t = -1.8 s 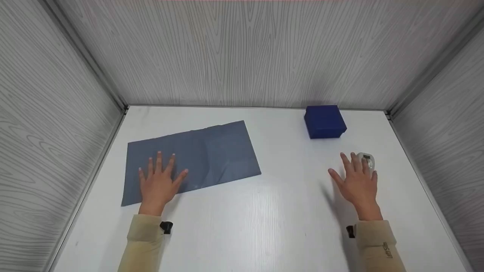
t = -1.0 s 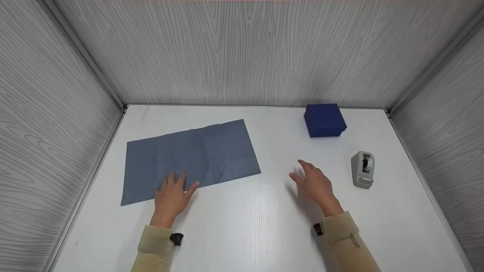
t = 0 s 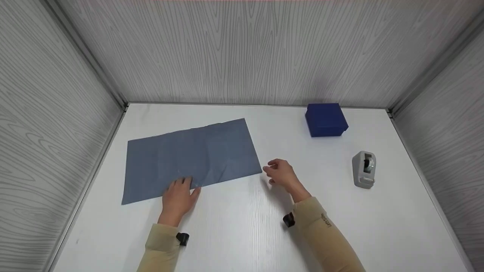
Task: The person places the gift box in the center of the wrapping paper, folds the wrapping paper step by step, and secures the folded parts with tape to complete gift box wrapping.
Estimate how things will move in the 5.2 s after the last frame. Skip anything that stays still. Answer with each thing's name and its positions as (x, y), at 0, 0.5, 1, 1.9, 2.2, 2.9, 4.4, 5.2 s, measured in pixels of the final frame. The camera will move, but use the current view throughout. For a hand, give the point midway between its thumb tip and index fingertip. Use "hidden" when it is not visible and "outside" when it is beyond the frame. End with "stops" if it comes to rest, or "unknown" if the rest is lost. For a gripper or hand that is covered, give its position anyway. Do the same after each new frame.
blue-gray wrapping paper with mint back: (191, 157) (191, 157) (191, 157) (198, 158) (201, 160) (202, 160) (235, 161) (250, 166)
left hand: (192, 179) (191, 179) (191, 179) (155, 179) (140, 187) (137, 187) (160, 174) (180, 181)
right hand: (262, 163) (259, 159) (257, 156) (261, 162) (264, 163) (264, 166) (304, 178) (309, 175)

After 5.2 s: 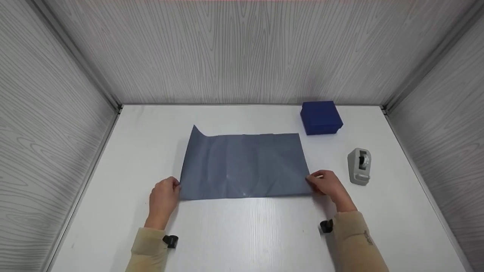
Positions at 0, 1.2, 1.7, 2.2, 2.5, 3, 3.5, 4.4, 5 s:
blue-gray wrapping paper with mint back: (246, 165) (248, 171) (254, 182) (253, 183) (253, 183) (254, 184) (255, 189) stops
left hand: (176, 182) (178, 188) (182, 199) (189, 190) (202, 185) (203, 189) (204, 194) (203, 188) (212, 172)
right hand: (305, 174) (311, 173) (319, 186) (309, 174) (296, 175) (297, 178) (299, 182) (300, 181) (302, 160)

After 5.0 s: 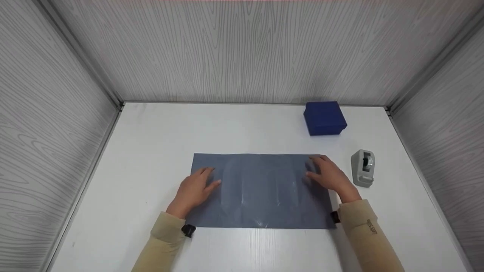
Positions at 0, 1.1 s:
left hand: (214, 171) (245, 158)
right hand: (305, 161) (309, 128)

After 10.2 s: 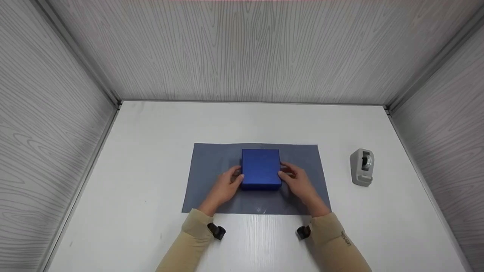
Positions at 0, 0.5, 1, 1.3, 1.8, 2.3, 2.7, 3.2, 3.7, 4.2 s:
left hand: (240, 167) (239, 167) (239, 168) (239, 168) (229, 176) (225, 186) (227, 183) unknown
right hand: (276, 164) (275, 165) (276, 165) (276, 165) (285, 173) (291, 183) (295, 179) (321, 186) (319, 183) (326, 179)

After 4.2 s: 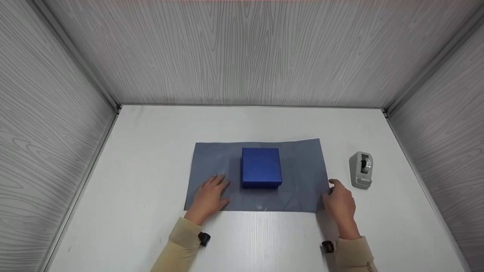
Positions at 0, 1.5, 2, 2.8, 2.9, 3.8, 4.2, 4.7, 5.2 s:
left hand: (226, 187) (227, 181) (250, 168) (254, 165) (253, 165) (243, 159) stops
right hand: (325, 182) (291, 181) (273, 185) (271, 175) (274, 171) (267, 165) (266, 165) (268, 163) (271, 159)

